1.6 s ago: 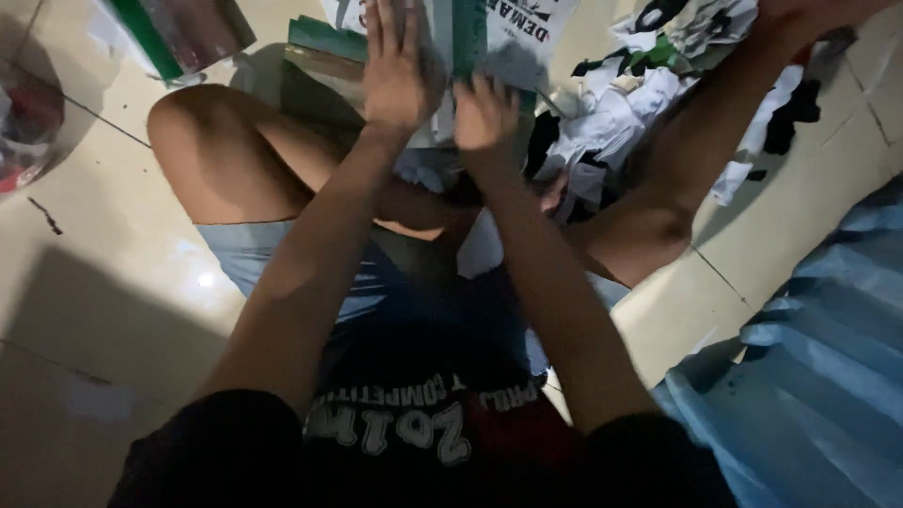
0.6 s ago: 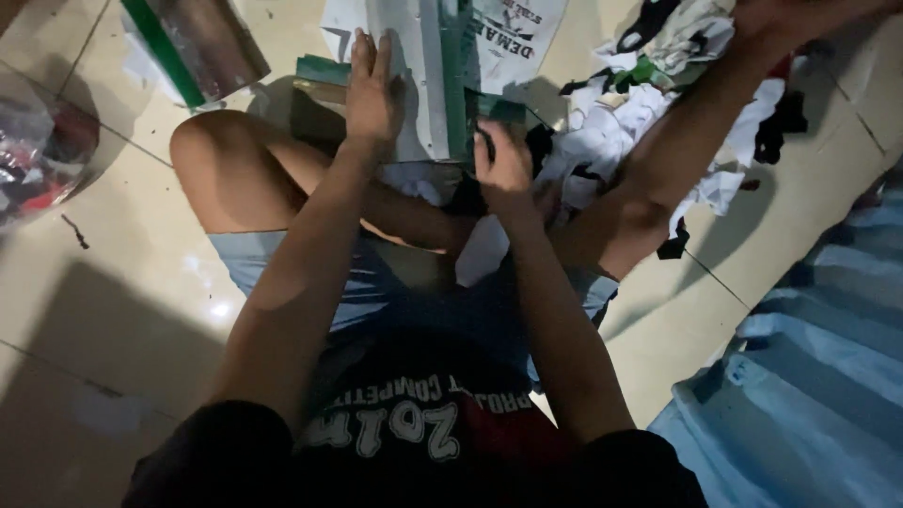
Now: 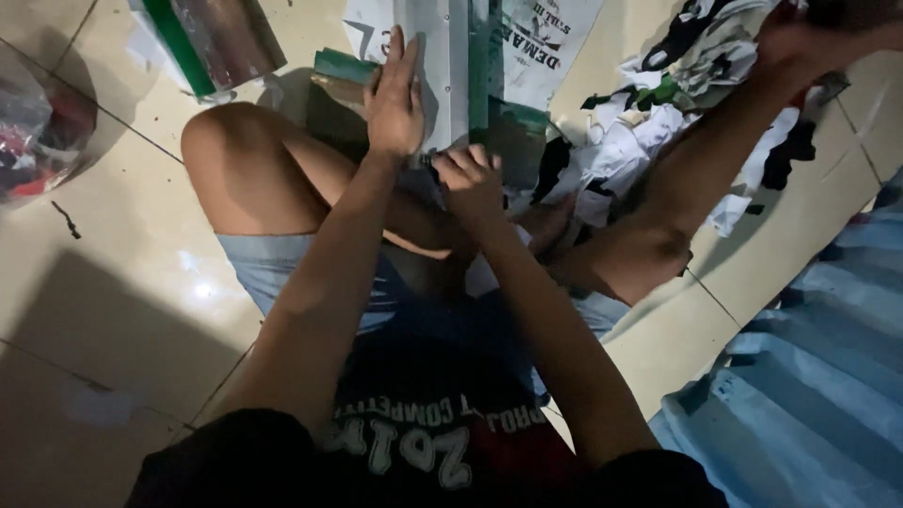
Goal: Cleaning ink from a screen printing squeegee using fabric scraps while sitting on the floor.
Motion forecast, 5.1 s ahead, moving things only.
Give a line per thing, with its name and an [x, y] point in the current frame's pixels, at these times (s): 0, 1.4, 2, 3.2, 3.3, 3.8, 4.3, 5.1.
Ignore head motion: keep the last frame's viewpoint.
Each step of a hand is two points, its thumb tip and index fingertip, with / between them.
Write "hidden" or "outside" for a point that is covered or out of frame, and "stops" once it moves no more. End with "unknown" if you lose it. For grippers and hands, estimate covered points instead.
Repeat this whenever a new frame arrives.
long aluminum squeegee with green blade: [444, 63] outside [439, 1] stops
dark ink-stained fabric scrap: [432, 161] [426, 99] [447, 146] [454, 135] [454, 128] [460, 108] [446, 100] [440, 106]
left hand: [415, 80]/[415, 38] [407, 94]/[391, 40] [408, 84]/[387, 35] [452, 108]/[454, 108] [447, 99]/[451, 103] [467, 101]/[461, 97] [415, 91]/[419, 89] [422, 63]/[447, 74]
right hand: [445, 165]/[440, 164] [432, 113]/[435, 92] [438, 151]/[440, 153] [466, 122]/[471, 113] [470, 119]/[470, 110] [481, 105]/[485, 99] [493, 99]/[494, 97] [488, 108]/[502, 62]

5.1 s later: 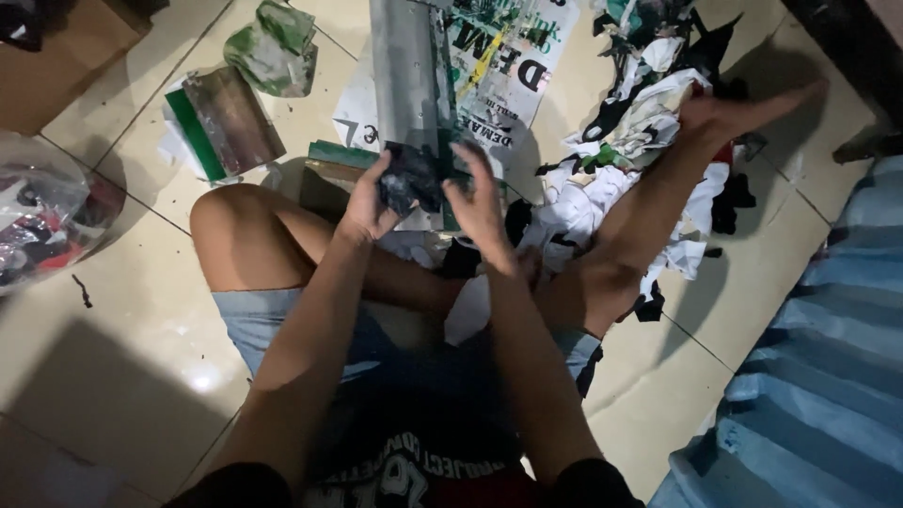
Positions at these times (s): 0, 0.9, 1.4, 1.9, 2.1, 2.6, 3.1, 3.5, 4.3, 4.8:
dark ink-stained fabric scrap: [411, 179] [437, 177] [442, 175] [441, 184] [445, 196] [446, 188] [496, 171] [422, 165] [411, 143] [419, 127]
left hand: [393, 147]/[415, 155] [430, 168]/[435, 147] [426, 166]/[434, 155] [436, 173]/[437, 170] [435, 164]/[439, 168] [436, 171]/[437, 161] [405, 180]/[400, 148] [411, 170]/[402, 140] [406, 172]/[399, 131] [421, 180]/[406, 141]
right hand: [446, 175]/[454, 141] [455, 169]/[448, 158] [449, 186]/[458, 162] [458, 178]/[460, 175] [460, 201]/[462, 197] [459, 193]/[457, 183] [497, 170]/[506, 159] [431, 183]/[434, 157] [400, 161]/[408, 140] [405, 142]/[411, 126]

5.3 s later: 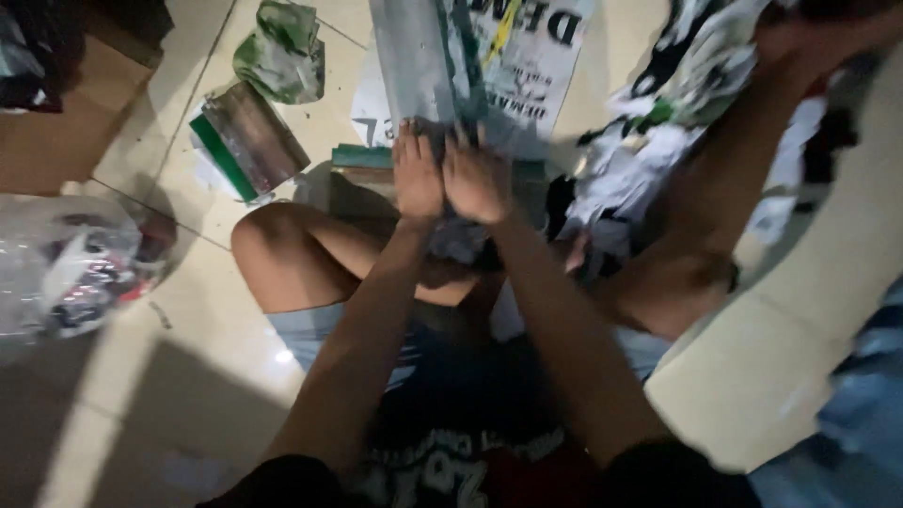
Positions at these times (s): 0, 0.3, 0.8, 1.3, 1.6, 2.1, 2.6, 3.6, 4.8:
long aluminum squeegee with green blade: [425, 93] [425, 83] [423, 99] [434, 107] [431, 115] [437, 127] [451, 150] [443, 145] [437, 122]
dark ink-stained fabric scrap: [454, 138] [450, 104] [500, 218] [507, 202] [515, 198] [506, 216] hidden hidden [492, 203]
left hand: [434, 153]/[424, 131] [436, 149]/[425, 120] [449, 149]/[415, 120] [462, 160]/[422, 121] [463, 166]/[430, 123] [465, 164]/[439, 122] [462, 161]/[435, 123] [454, 157]/[438, 122] [496, 184]/[488, 176]
right hand: [446, 160]/[446, 137] [438, 132]/[439, 109] [492, 212]/[495, 209] [517, 189]/[524, 177] [522, 193]/[520, 192] [492, 212]/[493, 209] [484, 214]/[487, 220] [489, 145]/[470, 133] [507, 179]/[488, 190]

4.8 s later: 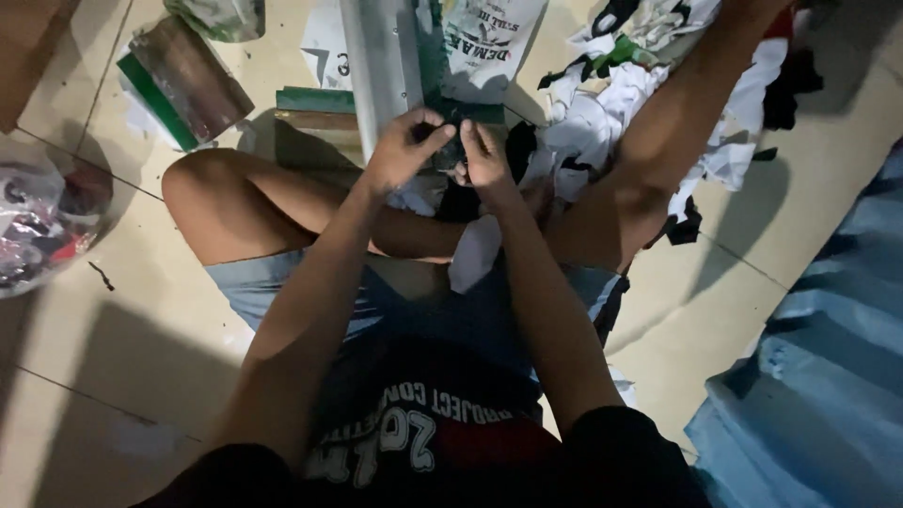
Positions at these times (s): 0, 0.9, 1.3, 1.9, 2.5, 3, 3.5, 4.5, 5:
dark ink-stained fabric scrap: [453, 147] [439, 145] [440, 141] [470, 148] [421, 138] [466, 110] [400, 60] [394, 59] [434, 98]
left hand: [454, 123]/[447, 117] [437, 122]/[431, 117] [422, 116]/[423, 131] [328, 95]/[420, 112] [430, 124]/[403, 145] [390, 118]/[369, 82] [435, 128]/[365, 84] [447, 115]/[369, 72] [433, 119]/[359, 69]
right hand: [467, 122]/[450, 135] [449, 136]/[450, 138] [454, 134]/[456, 134] [474, 131]/[465, 135] [440, 121]/[439, 118] [475, 108]/[465, 102] [398, 62]/[395, 41] [404, 70]/[393, 68] [435, 99]/[428, 86]

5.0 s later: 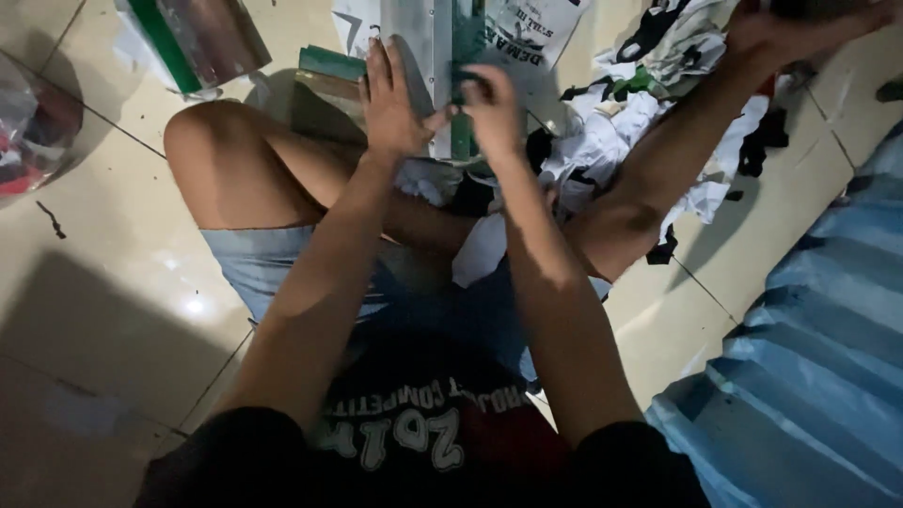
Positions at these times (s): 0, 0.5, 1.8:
dark ink-stained fabric scrap: [467, 87] [420, 113] [471, 133]
left hand: [456, 108]/[391, 41] [402, 79]/[382, 42] [407, 65]/[401, 19]
right hand: [468, 89]/[462, 74] [425, 121]/[418, 107] [464, 127]/[469, 115]

